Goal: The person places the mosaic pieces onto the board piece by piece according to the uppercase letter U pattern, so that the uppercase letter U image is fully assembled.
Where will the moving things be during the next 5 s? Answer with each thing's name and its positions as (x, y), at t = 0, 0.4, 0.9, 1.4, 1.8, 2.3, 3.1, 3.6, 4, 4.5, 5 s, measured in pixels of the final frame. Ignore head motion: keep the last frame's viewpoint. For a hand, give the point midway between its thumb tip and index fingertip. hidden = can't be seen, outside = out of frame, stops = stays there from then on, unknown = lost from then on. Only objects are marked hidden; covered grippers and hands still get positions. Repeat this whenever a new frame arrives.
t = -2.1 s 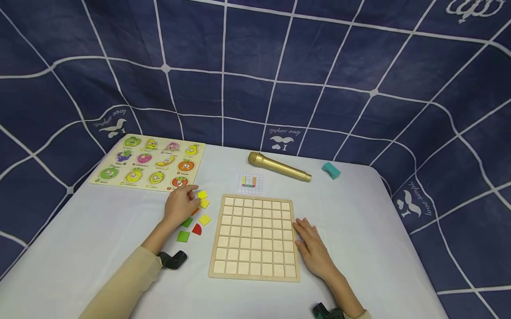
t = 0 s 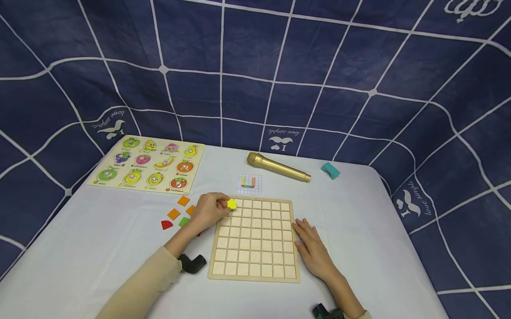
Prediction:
yellow square tile: (204, 205) (204, 205) (204, 205) (204, 205) (204, 205) (204, 205) (204, 205) (205, 205) (205, 203) (215, 203) (233, 213)
left hand: (225, 207) (229, 212) (231, 214) (227, 207) (204, 198) (201, 204) (200, 207) (200, 207) (200, 207) (212, 206) (229, 216)

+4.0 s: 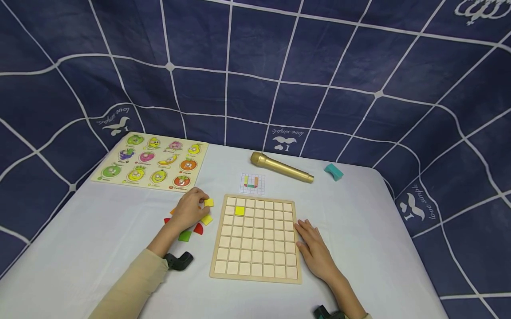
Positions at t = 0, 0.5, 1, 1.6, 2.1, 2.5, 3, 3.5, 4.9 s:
yellow square tile: (208, 202) (219, 202) (236, 213) (239, 218) stops
left hand: (203, 206) (215, 205) (232, 216) (235, 222) (235, 224) (232, 216) (205, 216) (204, 221) (202, 222)

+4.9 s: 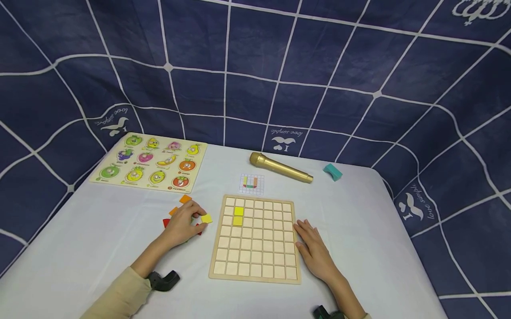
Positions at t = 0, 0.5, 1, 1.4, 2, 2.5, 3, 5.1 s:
yellow square tile: (206, 219) (211, 217) (236, 226) (237, 229) stops
left hand: (201, 223) (206, 221) (230, 231) (232, 234) (233, 234) (192, 222) (162, 225) (164, 231)

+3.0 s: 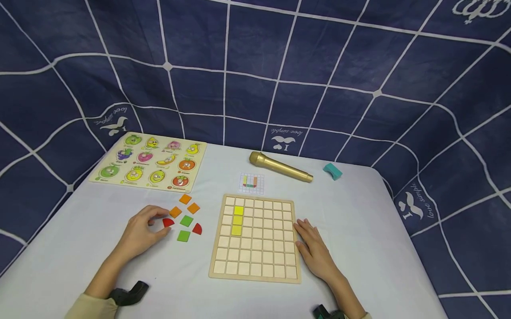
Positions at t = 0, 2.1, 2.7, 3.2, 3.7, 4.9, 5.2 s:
red quarter-circle tile: (168, 222) (170, 227) (171, 227) (175, 226) (223, 234) (236, 242) (236, 242)
left hand: (162, 224) (164, 231) (164, 231) (168, 232) (216, 241) (221, 240) (184, 222)

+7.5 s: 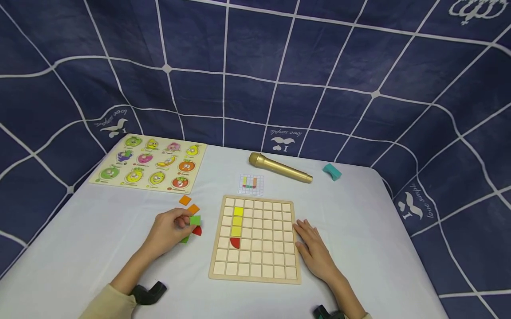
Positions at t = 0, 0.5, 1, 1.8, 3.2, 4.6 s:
green square tile: (195, 221) (236, 236) (245, 241) stops
green square tile: (185, 240) (185, 240) (185, 240) (185, 240) (185, 240) (193, 231)
left hand: (188, 226) (230, 241) (240, 247) (229, 244) (178, 240) (187, 237)

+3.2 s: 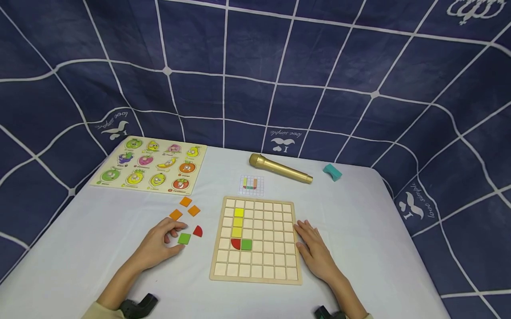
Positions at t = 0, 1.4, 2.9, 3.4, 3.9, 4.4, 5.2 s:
green square tile: (184, 238) (194, 232) (258, 244) stops
left hand: (179, 241) (188, 238) (255, 249) (256, 250) (248, 240) (204, 226) (194, 235)

